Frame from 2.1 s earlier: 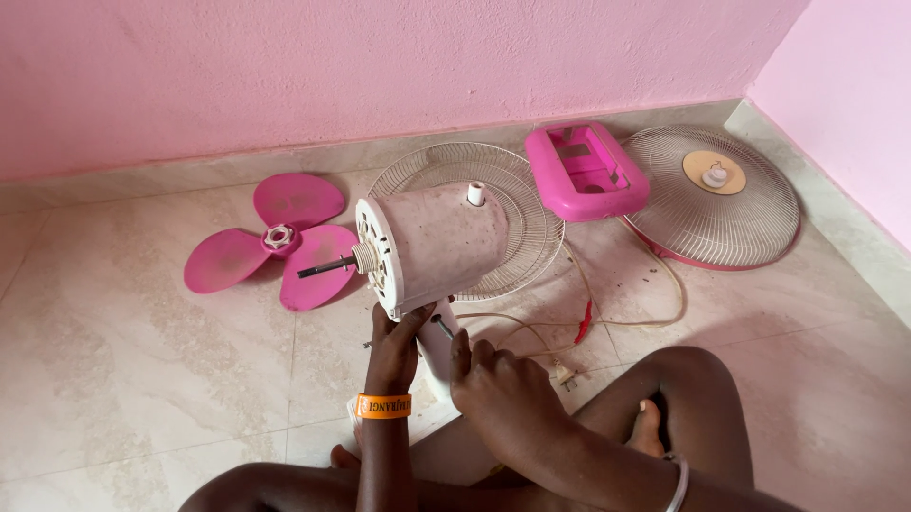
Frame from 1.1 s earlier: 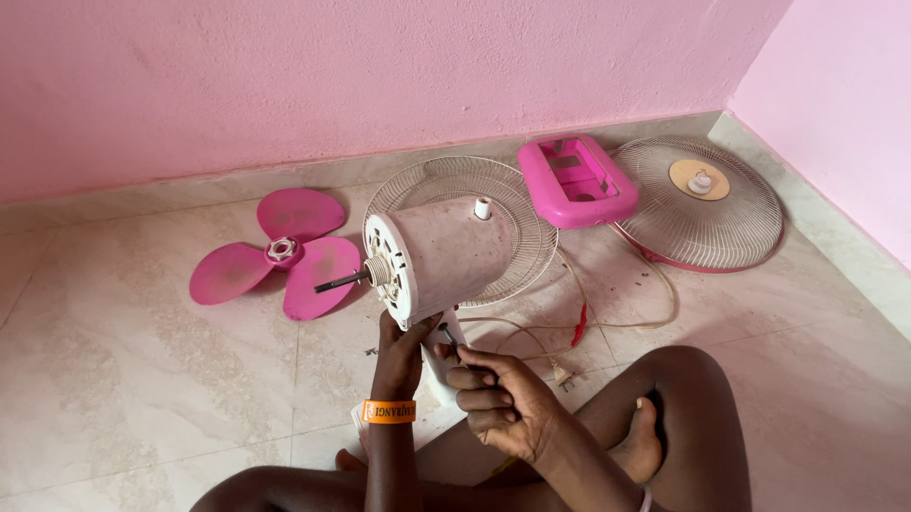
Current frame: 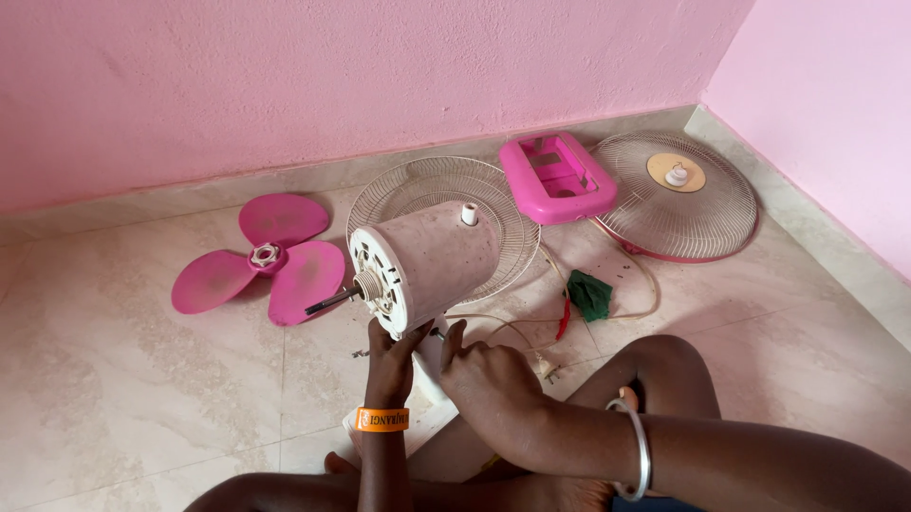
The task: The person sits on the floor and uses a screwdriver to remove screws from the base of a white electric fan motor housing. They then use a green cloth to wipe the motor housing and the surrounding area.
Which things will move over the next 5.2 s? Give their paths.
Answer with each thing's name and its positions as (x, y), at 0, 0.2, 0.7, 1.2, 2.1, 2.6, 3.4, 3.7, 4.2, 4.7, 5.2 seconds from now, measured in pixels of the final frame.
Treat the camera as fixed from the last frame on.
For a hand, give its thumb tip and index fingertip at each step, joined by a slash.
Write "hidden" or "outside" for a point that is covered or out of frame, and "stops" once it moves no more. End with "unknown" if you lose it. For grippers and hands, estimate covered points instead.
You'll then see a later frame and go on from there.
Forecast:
white fan body with motor housing: (424, 284) (424, 287) (433, 294) (421, 305) (423, 309) (428, 309) (408, 299) (399, 297) (395, 295) (402, 291) (404, 292)
gray-handled screwdriver: (443, 337) (443, 330) (494, 313) (496, 386) (501, 371) (500, 366) (499, 357) stops
left hand: (421, 327)/(414, 307) (420, 326)/(412, 307) (425, 335)/(405, 311) (421, 344)/(420, 322) (413, 343)/(389, 317) (415, 342)/(393, 314) (415, 326)/(396, 311) (415, 324)/(398, 311) (413, 325)/(402, 314) (426, 325)/(416, 319) (435, 330)/(423, 311)
right hand: (470, 374)/(464, 329) (473, 378)/(465, 327) (516, 409)/(512, 382) (490, 431)/(490, 436) (508, 420)/(501, 418) (481, 408)/(484, 397) (486, 346)/(468, 337) (484, 348)/(461, 331) (473, 356)/(452, 329) (495, 408)/(497, 396) (523, 398)/(519, 400)

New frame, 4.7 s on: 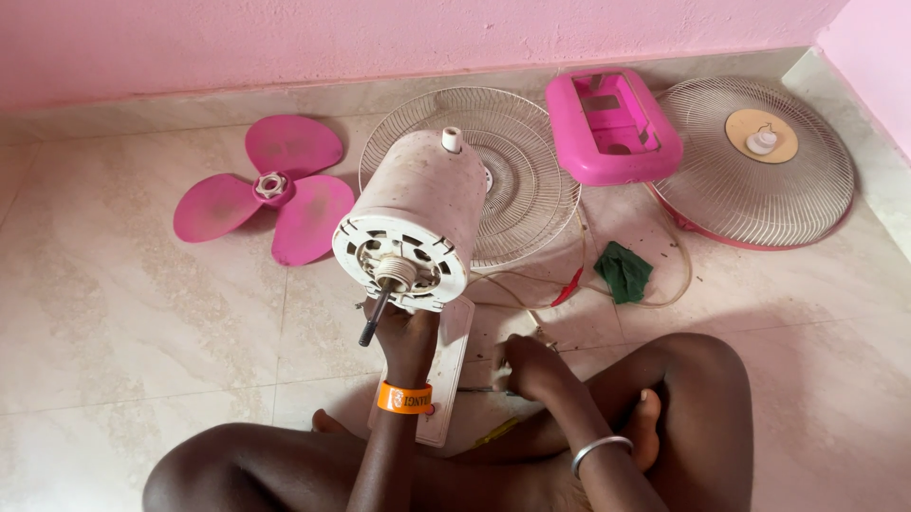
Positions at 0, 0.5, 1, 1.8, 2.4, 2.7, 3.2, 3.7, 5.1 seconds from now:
white fan body with motor housing: (413, 250) (416, 250) (422, 249) (425, 252) (428, 252) (425, 252) (421, 254) (427, 252) (432, 246)
green cloth: (622, 272) (622, 272) (622, 272) (609, 264) (635, 260) (648, 250) (646, 245) (632, 256) (592, 225)
left hand: (435, 291)/(426, 283) (446, 297)/(434, 273) (458, 301)/(441, 276) (462, 302)/(440, 272) (461, 302)/(441, 271) (459, 308)/(444, 277) (453, 311)/(442, 277) (457, 309)/(441, 274) (477, 293)/(339, 213)
right hand: (499, 381)/(503, 368) (530, 374)/(526, 375) (461, 363)/(468, 312) (583, 282)/(617, 266) (659, 256)/(657, 249) (668, 244)/(664, 236) (668, 237)/(664, 226) (653, 237)/(655, 228) (610, 230)/(606, 216)

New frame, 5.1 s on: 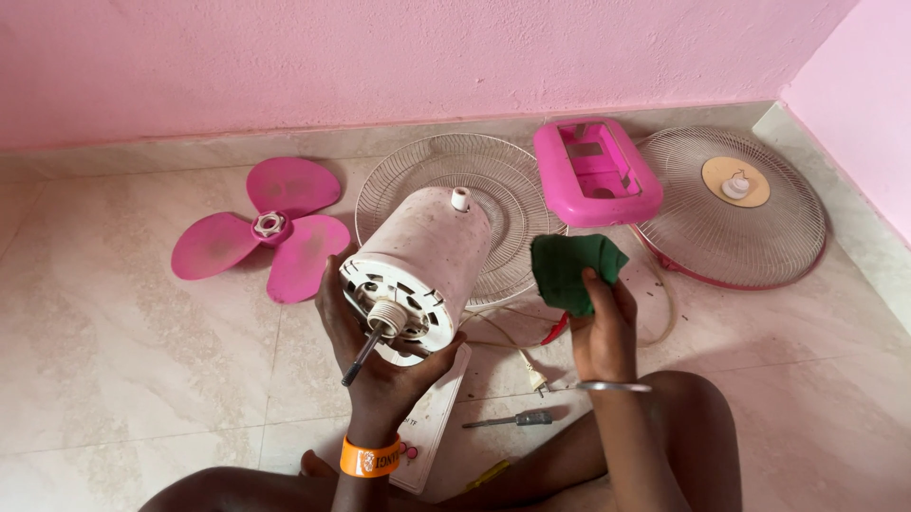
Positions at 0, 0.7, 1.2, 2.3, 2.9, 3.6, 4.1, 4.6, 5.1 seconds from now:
green cloth: (575, 270) (493, 265) (480, 306) (379, 219) (395, 221) (485, 313) (393, 315) (403, 373) (380, 356)
left hand: (462, 339)/(330, 263) (456, 347)/(329, 265) (455, 353)/(336, 266) (462, 349)/(333, 258) (458, 352)/(338, 265) (463, 347)/(330, 278) (453, 343)/(328, 284) (422, 367)/(338, 286) (324, 376)/(314, 284)
right hand: (592, 276)/(588, 261) (471, 308)/(467, 249) (471, 356)/(460, 296) (372, 222)/(388, 240) (444, 225)/(423, 229) (484, 312)/(500, 286) (422, 345)/(394, 299) (404, 396)/(400, 364) (379, 378)/(379, 364)

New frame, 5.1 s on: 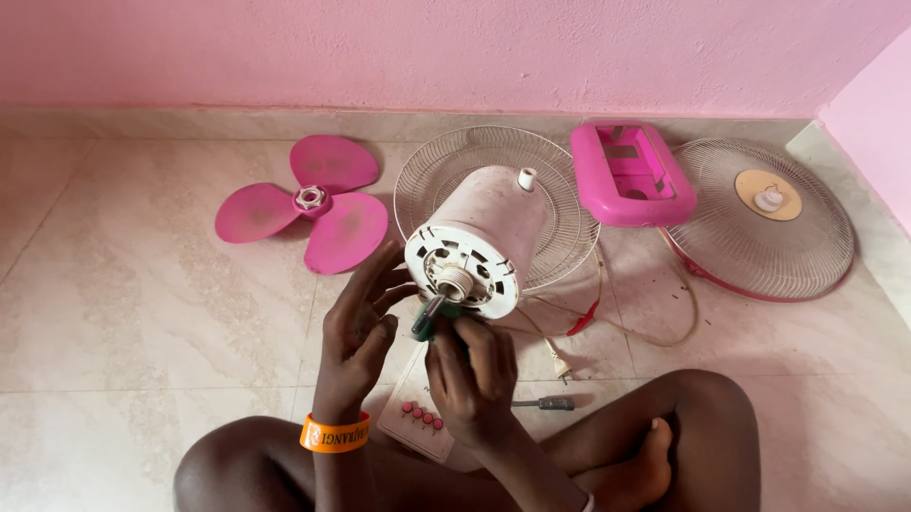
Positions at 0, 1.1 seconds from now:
green cloth: (440, 319) (625, 338)
left hand: (390, 331)/(390, 245) (420, 305)/(424, 285)
right hand: (437, 339)/(441, 324) (626, 355)/(633, 346)

